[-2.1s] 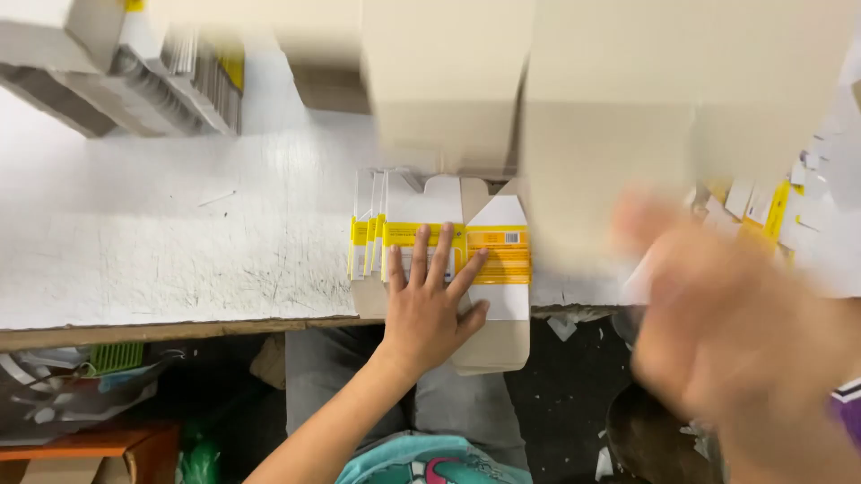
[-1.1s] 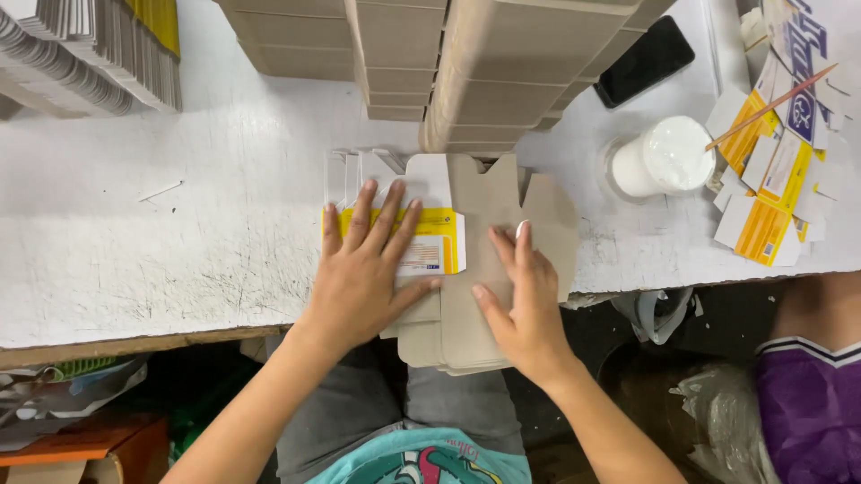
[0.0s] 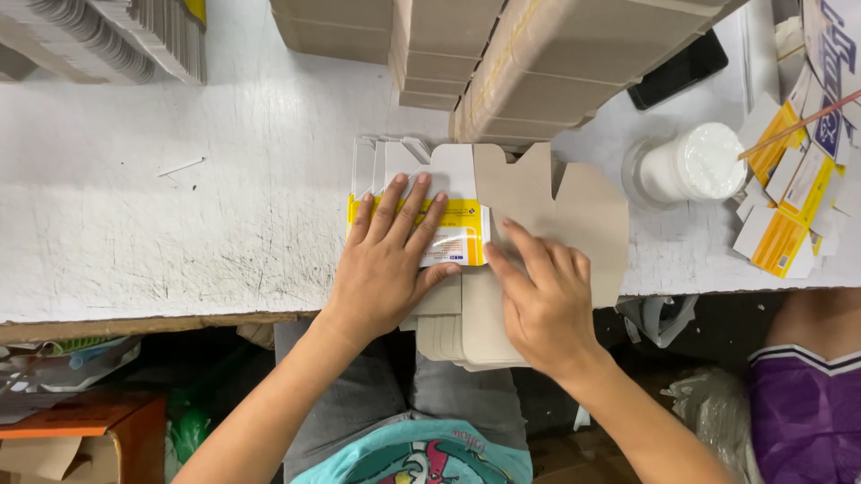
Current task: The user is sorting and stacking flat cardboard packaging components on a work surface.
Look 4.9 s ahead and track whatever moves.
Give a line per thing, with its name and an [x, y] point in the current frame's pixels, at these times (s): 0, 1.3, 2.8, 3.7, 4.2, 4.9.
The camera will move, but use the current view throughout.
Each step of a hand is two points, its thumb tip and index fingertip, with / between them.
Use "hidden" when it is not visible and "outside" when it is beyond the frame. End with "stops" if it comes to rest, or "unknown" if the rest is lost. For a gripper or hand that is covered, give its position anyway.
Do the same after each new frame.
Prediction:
left hand: [458, 270]/[439, 195] [467, 279]/[453, 210] [443, 281]/[415, 199] [478, 283]/[460, 210] [484, 295]/[482, 232] [472, 292]/[463, 240]
right hand: [511, 283]/[490, 247] [495, 268]/[522, 213] [483, 251]/[504, 195] [488, 247]/[504, 193] unknown

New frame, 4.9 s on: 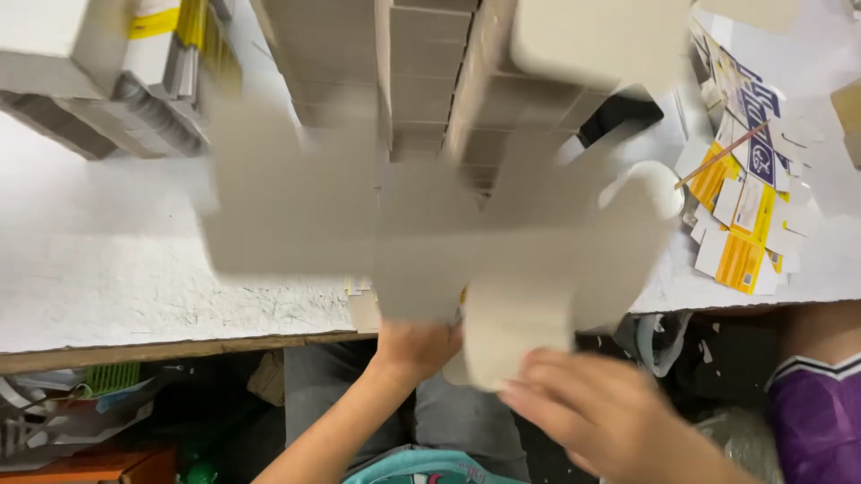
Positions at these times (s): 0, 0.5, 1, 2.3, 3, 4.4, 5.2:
die-cut carton blank with yellow print: [444, 229] [449, 277] [459, 282] [471, 285] [482, 282] [460, 284] [467, 283]
left hand: [470, 311]/[460, 267] [448, 324]/[450, 301] [435, 293]/[431, 239] [443, 303]/[430, 244] [451, 304]/[434, 243] stops
right hand: [539, 387]/[524, 358] [482, 298]/[491, 251] [485, 294]/[511, 241] [676, 23]/[674, 48] [641, 241]/[665, 214] [492, 277]/[474, 257] [585, 292]/[581, 242]

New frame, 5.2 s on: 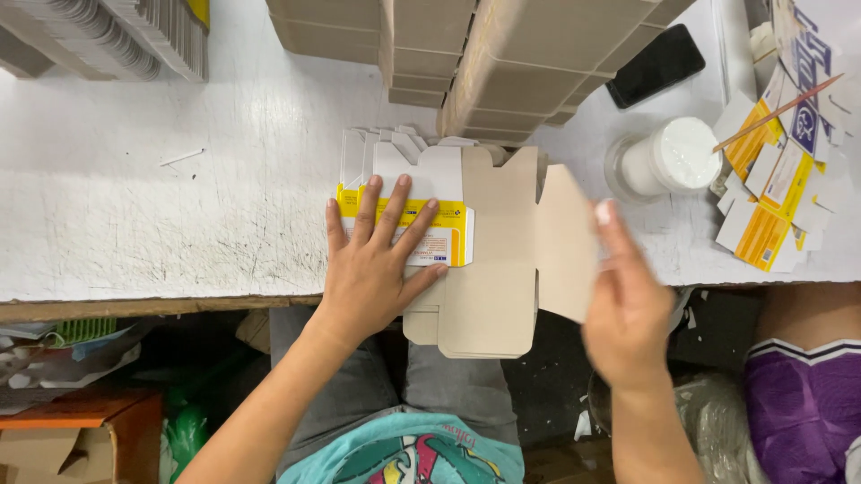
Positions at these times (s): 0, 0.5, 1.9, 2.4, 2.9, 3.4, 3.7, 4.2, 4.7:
die-cut carton blank with yellow print: [464, 247] [452, 242] [440, 258] hidden hidden hidden hidden hidden hidden
die-cut carton blank with yellow print: hidden hidden hidden [438, 245] [470, 245] [455, 246] stops
left hand: [443, 268]/[432, 201] [445, 266]/[432, 198] [464, 292]/[461, 232] [458, 296]/[452, 258] [445, 276]/[438, 191] [438, 269]/[430, 200] stops
right hand: [596, 262]/[598, 205] [484, 262]/[505, 210] outside [476, 303]/[485, 248] [473, 290]/[508, 231] [491, 248]/[475, 214] [491, 238]/[468, 216] [524, 280]/[501, 255] [505, 256]/[523, 201]

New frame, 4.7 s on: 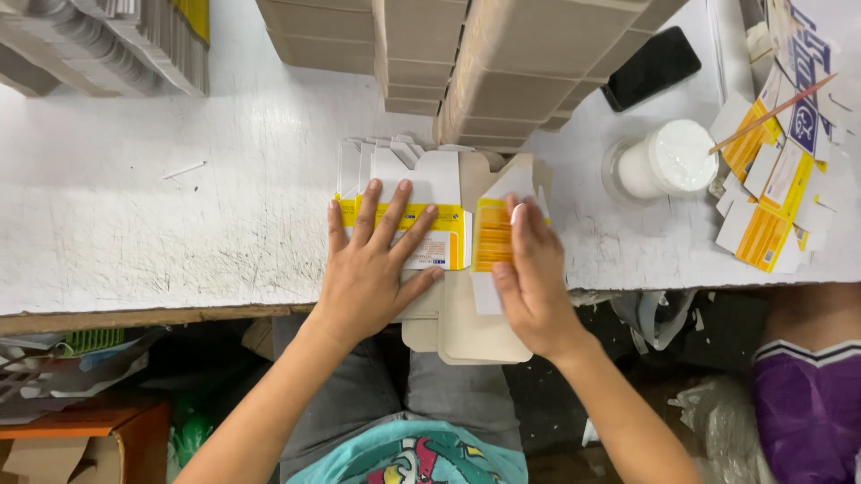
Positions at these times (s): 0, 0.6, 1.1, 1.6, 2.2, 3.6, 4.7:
die-cut carton blank with yellow print: hidden hidden hidden hidden [435, 251] [470, 262] [464, 261]
left hand: [441, 271]/[433, 207] [456, 279]/[446, 211] [471, 291]/[468, 229] [468, 292]/[465, 230] [458, 292]/[456, 263] [427, 270]/[418, 208] [441, 281]/[429, 214]
right hand: [509, 264]/[527, 210] [483, 264]/[502, 211] [715, 67]/outside [810, 168]/[816, 17] [489, 292]/[501, 238] [647, 212]/[699, 171] [604, 253]/[587, 231]

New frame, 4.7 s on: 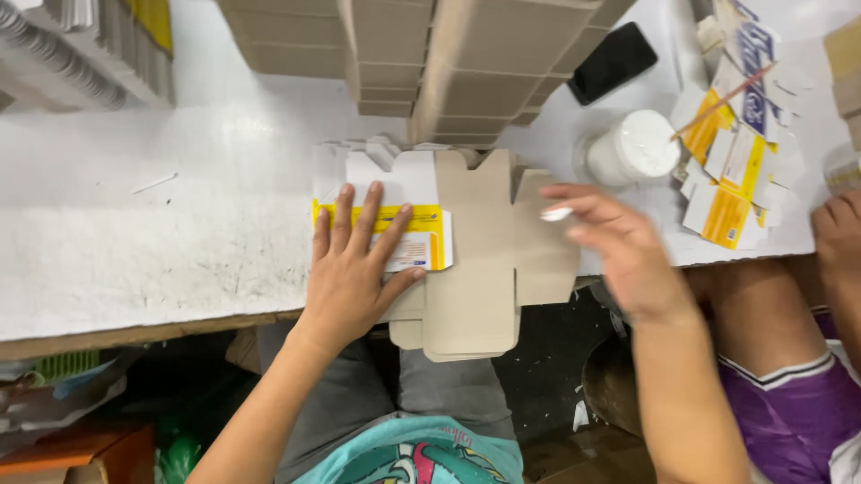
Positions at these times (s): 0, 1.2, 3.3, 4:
die-cut carton blank with yellow print: [441, 251] [434, 244] [424, 256] hidden
die-cut carton blank with yellow print: hidden hidden outside [439, 248]
left hand: [421, 273]/[404, 208] [422, 270]/[405, 205] [448, 287]/[440, 234] [412, 272]/[405, 216]
right hand: [574, 233]/[556, 213] [533, 261]/[527, 225] [562, 441]/[576, 357] [463, 287]/[484, 230]

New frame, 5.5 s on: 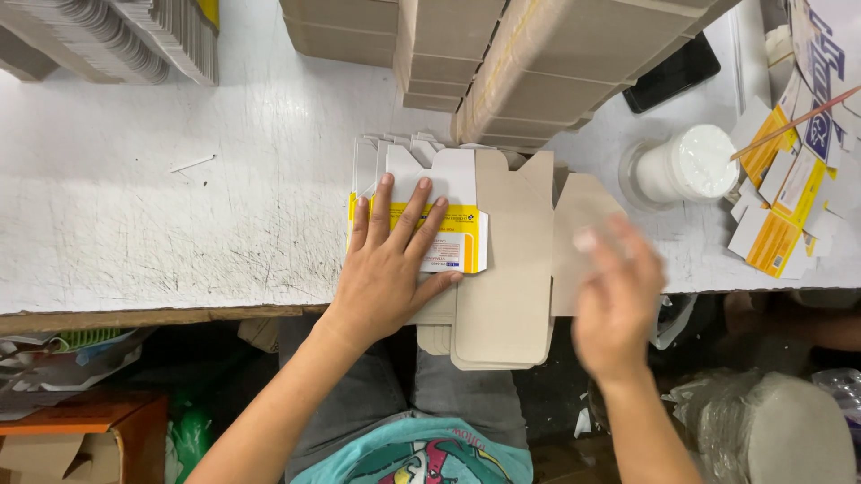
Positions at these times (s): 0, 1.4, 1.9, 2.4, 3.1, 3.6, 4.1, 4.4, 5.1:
die-cut carton blank with yellow print: hidden hidden hidden [449, 285] [479, 267] [464, 264] stops
left hand: [460, 277]/[440, 199] [482, 293]/[484, 234] [480, 296]/[481, 235] [475, 302]/[469, 241] [467, 316]/[462, 220] [452, 289]/[440, 211] stops
right hand: [591, 283]/[579, 238] [563, 220]/[631, 132] unknown

